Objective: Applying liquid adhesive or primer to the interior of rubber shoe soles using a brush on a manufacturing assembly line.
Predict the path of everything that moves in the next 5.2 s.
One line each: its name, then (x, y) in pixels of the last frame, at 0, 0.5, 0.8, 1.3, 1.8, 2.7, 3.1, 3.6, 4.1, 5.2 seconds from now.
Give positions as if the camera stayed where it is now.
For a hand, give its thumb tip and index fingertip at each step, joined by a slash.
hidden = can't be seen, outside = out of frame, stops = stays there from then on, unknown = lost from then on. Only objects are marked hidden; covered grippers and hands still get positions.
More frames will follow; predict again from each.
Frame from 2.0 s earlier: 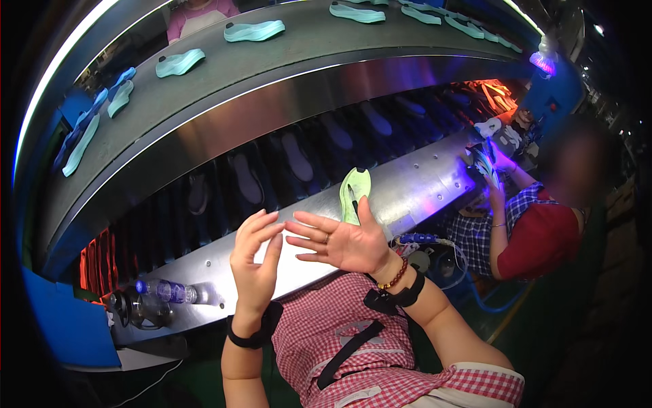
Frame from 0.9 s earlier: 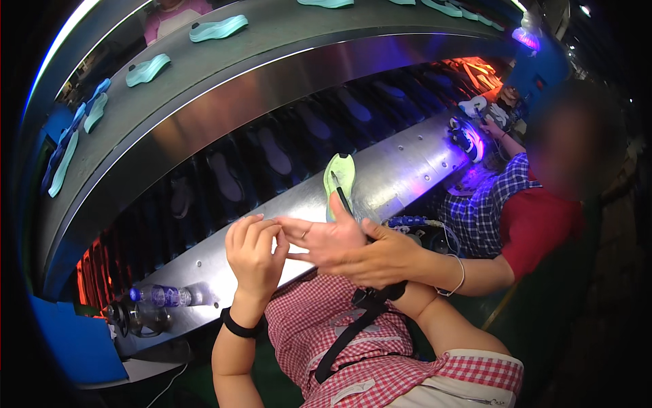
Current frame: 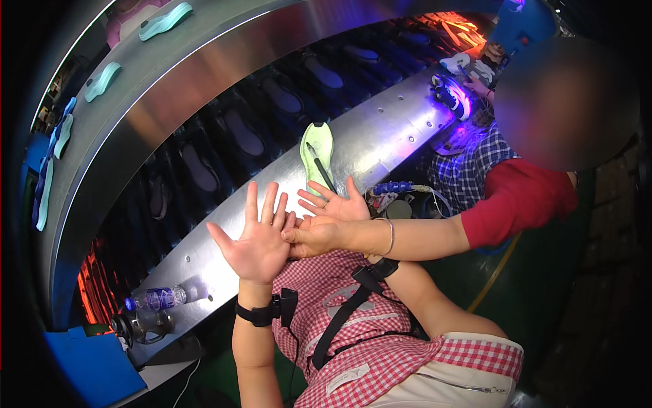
left hand: (206, 222)/(254, 181) (230, 205)/(284, 171) (232, 206)/(287, 170) (209, 219)/(255, 177) (209, 227)/(244, 189) (223, 244)/(261, 213) (227, 247)/(242, 216) (210, 256)/(214, 217) (61, 293)/(63, 265) (138, 231)/(167, 207)
right hand: (352, 176)/(306, 183) (363, 184)/(323, 183) (358, 188)/(317, 193) (358, 188)/(320, 195) (367, 196)/(332, 200) (310, 246)/(296, 216) (260, 290)/(250, 237) (258, 316)/(227, 251) (261, 249)/(253, 216) (277, 303)/(235, 293)

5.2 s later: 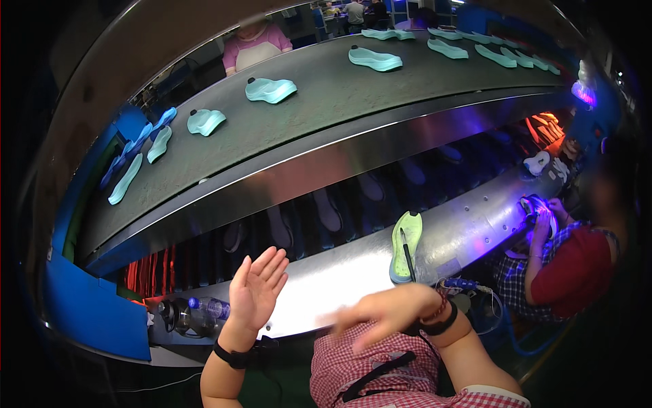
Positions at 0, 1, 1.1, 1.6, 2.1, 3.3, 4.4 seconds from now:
turquoise shoe sole: (125, 178) (125, 178) (125, 178) (125, 178) hidden (124, 178) (170, 138)
turquoise shoe sole: (160, 144) (160, 144) (160, 144) (160, 144) (160, 144) (160, 144) (189, 116)
left hand: (246, 256)/(276, 247) (111, 231)/(100, 220) (114, 222)/(102, 212) (126, 208)/(112, 184) (130, 208)/(114, 187) (129, 204)/(108, 195) (179, 163)/(185, 137)
right hand: (348, 349)/(315, 332) (342, 296)/(339, 277) stops

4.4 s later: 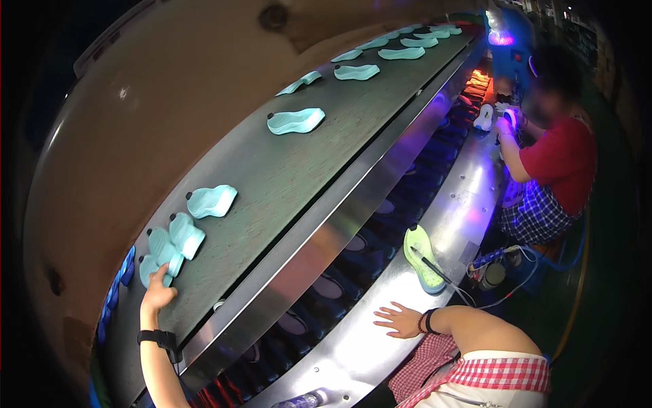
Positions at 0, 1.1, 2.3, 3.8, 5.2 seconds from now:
black-handled glue brush with tube: (431, 266) (431, 266) (437, 251) (414, 317) (433, 330)
turquoise shoe sole: (152, 271) (326, 306) (401, 358) (421, 352) (413, 358)
turquoise shoe sole: (169, 259) (242, 177) stops
turquoise shoe sole: (159, 242) (270, 160) (270, 160) hidden hidden
turquoise shoe sole: (185, 235) (271, 142) (271, 142) hidden hidden
left hand: (173, 294)/(165, 264) (264, 357)/(253, 340) (402, 363)/(402, 356) (375, 369)/(401, 334) (361, 382)/(375, 347)
right hand: (388, 333)/(374, 322) (380, 331)/(373, 318) (449, 249)/(443, 241) (413, 325)/(402, 323) (433, 342)/(420, 342)

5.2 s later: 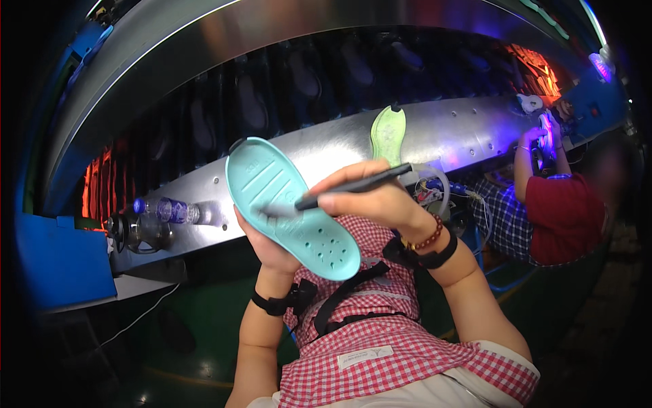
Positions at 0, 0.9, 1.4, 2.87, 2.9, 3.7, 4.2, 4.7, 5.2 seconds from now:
black-handled glue brush with tube: (336, 193) (355, 211) (354, 230) (374, 223) (374, 225) (397, 251) (356, 209) (327, 224) (337, 223)
turquoise shoe sole: (290, 210) (228, 209) (222, 204) (322, 207) (322, 209) (278, 212) (306, 219) (286, 218) (274, 214)
left hand: (231, 210)/(269, 178) (172, 231)/(212, 173) (160, 243)/(204, 166) (263, 209)/(295, 207) (260, 211)/(294, 208) (179, 215)/(233, 197) (257, 210)/(307, 186) (239, 225)/(276, 190) (217, 221)/(254, 174)
right hand: (325, 205)/(311, 195) (342, 233)/(328, 213) (351, 245)/(335, 230) (374, 246)/(355, 236) (374, 243)/(355, 233) (393, 271)/(378, 258) (349, 217)/(342, 205) (309, 233)/(300, 219) (321, 240)/(308, 225)

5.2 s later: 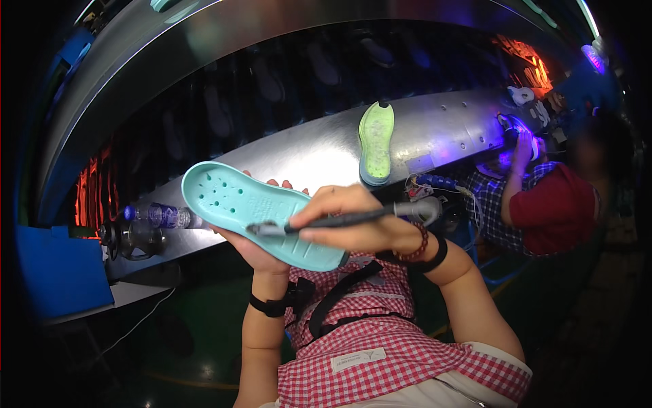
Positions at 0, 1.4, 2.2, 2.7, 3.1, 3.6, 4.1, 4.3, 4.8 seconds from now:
black-handled glue brush with tube: (326, 222) (337, 239) (346, 259) (349, 248) (377, 255) (390, 225) (344, 198) (341, 199) (338, 194)
turquoise shoe sole: (263, 215) (232, 173) (239, 153) (322, 181) (323, 219) (303, 216) (309, 188) (305, 185) (303, 192)
left hand: (206, 224)/(242, 175) (205, 233)/(234, 187) (194, 213)/(233, 172) (248, 198)/(285, 188) (277, 211)/(300, 216) (258, 213)/(282, 213) (264, 207)/(292, 196) (264, 204)/(293, 194) (277, 207)/(296, 195)
right hand: (310, 240)/(296, 225) (328, 257)/(315, 243) (335, 276)/(326, 269) (336, 270)/(322, 261) (369, 267)/(348, 268) (387, 237)/(366, 231) (336, 205)/(325, 197) (330, 205)/(322, 196) (326, 194)/(324, 175)

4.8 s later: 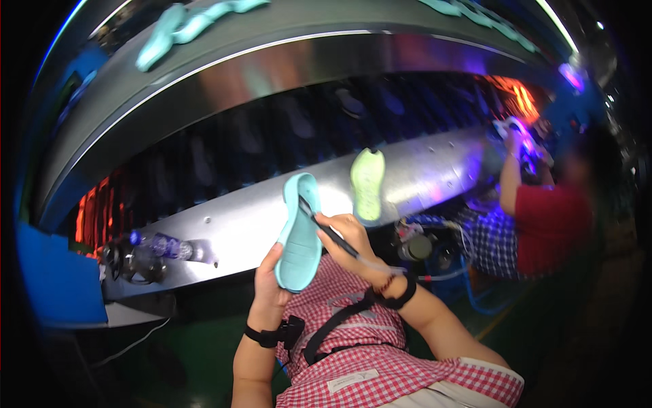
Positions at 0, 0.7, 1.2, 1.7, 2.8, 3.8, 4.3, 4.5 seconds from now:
black-handled glue brush with tube: (331, 234) (378, 216) (391, 215) (385, 214) (387, 217) (356, 214) (309, 213) (297, 240)
turquoise shoe sole: (300, 233) (76, 107) (79, 117) stops
turquoise shoe sole: (161, 38) (161, 38) (148, 43) (127, 68) hidden (276, 248) (298, 255) (294, 248)
turquoise shoe sole: hidden (181, 28) (181, 28) (167, 39) (259, 12) hidden hidden hidden
turquoise shoe sole: hidden (199, 12) (199, 12) (200, 16) (302, 4) hidden hidden hidden
left hand: (275, 244)/(294, 234) (59, 162)/(74, 140) (151, 76)/(155, 54) (193, 40)/(187, 12) (179, 29)/(169, 15) (259, 254)/(283, 236) (249, 245)/(288, 225) (248, 245)/(277, 222)
right hand: (321, 233)/(318, 216) (390, 215)/(375, 205) (396, 213)/(383, 206) (388, 214)/(378, 206) (391, 217)/(382, 208) (361, 215)/(352, 206) (298, 220)/(292, 212) (289, 249)/(281, 236)

